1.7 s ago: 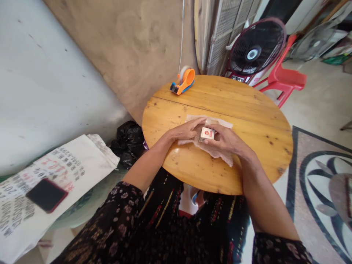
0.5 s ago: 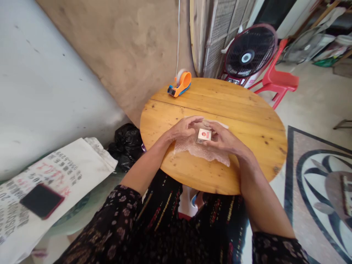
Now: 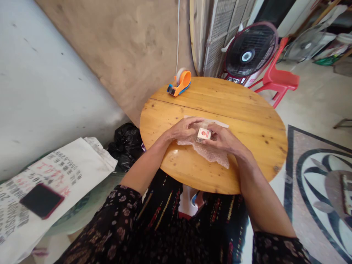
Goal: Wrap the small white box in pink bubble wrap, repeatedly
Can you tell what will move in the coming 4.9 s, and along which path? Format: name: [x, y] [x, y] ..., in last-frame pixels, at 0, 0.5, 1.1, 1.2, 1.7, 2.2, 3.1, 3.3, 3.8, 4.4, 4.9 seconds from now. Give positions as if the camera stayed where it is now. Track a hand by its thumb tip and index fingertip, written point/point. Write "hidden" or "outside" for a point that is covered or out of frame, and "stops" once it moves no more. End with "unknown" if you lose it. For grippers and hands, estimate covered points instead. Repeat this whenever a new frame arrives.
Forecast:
pink bubble wrap sheet: [203, 146] [203, 146] [211, 144] [211, 146] [213, 134] [211, 132] [207, 140] [206, 145] [206, 145] [209, 141] [213, 134]
left hand: [195, 132]/[205, 122] [196, 132]/[205, 123] [198, 163]/[206, 144] [197, 160]/[206, 147] [201, 135]/[202, 136] [203, 132]/[203, 132] [195, 129]/[195, 130] [193, 135]/[201, 127] [199, 131]/[201, 125] [199, 148]/[200, 149] [205, 130]/[204, 131]
right hand: [203, 141]/[203, 133] [203, 140]/[201, 127] [214, 124]/[208, 116] [214, 124]/[208, 117] [216, 122]/[210, 116] [216, 121]/[208, 118] [206, 143]/[203, 131] [205, 141]/[204, 132] [205, 139]/[204, 129] [216, 123]/[209, 118] [221, 120]/[210, 120]

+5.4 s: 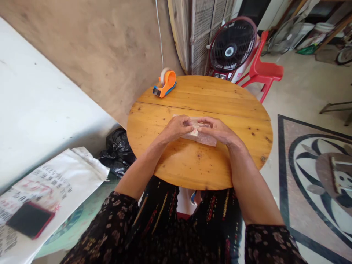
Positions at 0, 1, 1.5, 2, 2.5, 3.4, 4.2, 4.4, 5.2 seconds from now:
pink bubble wrap sheet: [197, 132] [193, 130] [191, 130] [187, 129] [187, 129] [187, 124] [190, 126] stops
left hand: [192, 128]/[190, 129] [191, 126]/[191, 123] [189, 125]/[187, 125] [180, 128]/[176, 131] [180, 131]/[176, 132] [182, 128]/[176, 123] [187, 126]/[186, 126] [190, 126]/[188, 126] [189, 131]/[194, 131]

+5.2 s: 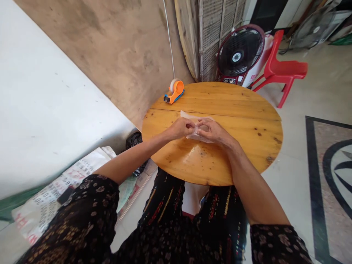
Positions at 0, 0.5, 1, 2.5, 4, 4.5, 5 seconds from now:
pink bubble wrap sheet: [195, 128] [200, 129] [201, 126] [204, 124] [201, 129] stops
right hand: [198, 132]/[195, 127] [206, 130]/[201, 125] [209, 126]/[208, 127] [212, 120]/[216, 124] [207, 133]/[211, 136] [202, 135]/[208, 137] [204, 131]/[208, 133]

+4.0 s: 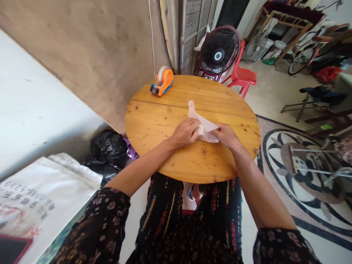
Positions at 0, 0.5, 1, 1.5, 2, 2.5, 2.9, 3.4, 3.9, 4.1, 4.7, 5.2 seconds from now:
pink bubble wrap sheet: [203, 127] [202, 126] [204, 126] [203, 123] [201, 119] [201, 118] [199, 117] [199, 118] [201, 120] [202, 119] [200, 120] [203, 120]
left hand: [194, 131]/[199, 130] [195, 131]/[200, 129] [195, 131]/[201, 129] [196, 131]/[201, 130] [197, 129]/[199, 130] [195, 130]/[201, 127] [192, 130]/[198, 130] [198, 130]/[197, 129] [200, 135]/[200, 134] [202, 133]/[199, 134] [202, 129]/[198, 132] [201, 130]/[199, 127]
right hand: [209, 131]/[212, 134] [205, 133]/[209, 134] [208, 129]/[209, 130] [206, 126]/[210, 127] [201, 129]/[201, 125] [199, 129]/[199, 128] [197, 129]/[195, 127] [203, 129]/[196, 124] [206, 123]/[202, 116] [208, 115]/[207, 110] [203, 112]/[202, 110] [210, 110]/[209, 111]

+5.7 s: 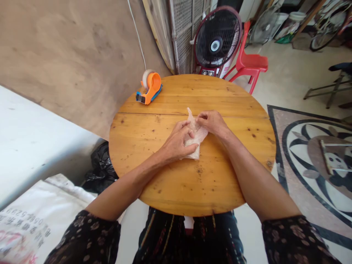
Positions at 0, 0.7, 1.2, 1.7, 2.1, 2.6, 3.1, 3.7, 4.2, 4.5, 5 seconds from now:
right hand: [198, 120]/[197, 122] [200, 118]/[199, 120] [210, 113]/[210, 112] [208, 120]/[203, 118] [204, 124]/[195, 124] [203, 123]/[197, 117] [197, 125]/[193, 117] [199, 126]/[197, 121] [205, 122]/[203, 117] [199, 126]/[196, 122] [199, 123]/[195, 119]

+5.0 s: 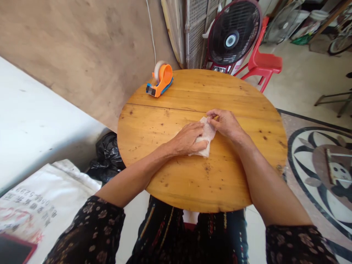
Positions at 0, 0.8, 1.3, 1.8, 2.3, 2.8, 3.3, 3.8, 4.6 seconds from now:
right hand: [210, 121]/[206, 116] [208, 120]/[215, 120] [208, 117]/[208, 118] [207, 119]/[210, 117] [207, 112]/[211, 104] [207, 111]/[211, 100] [201, 114]/[203, 105] [201, 115]/[199, 107] [199, 114]/[198, 107]

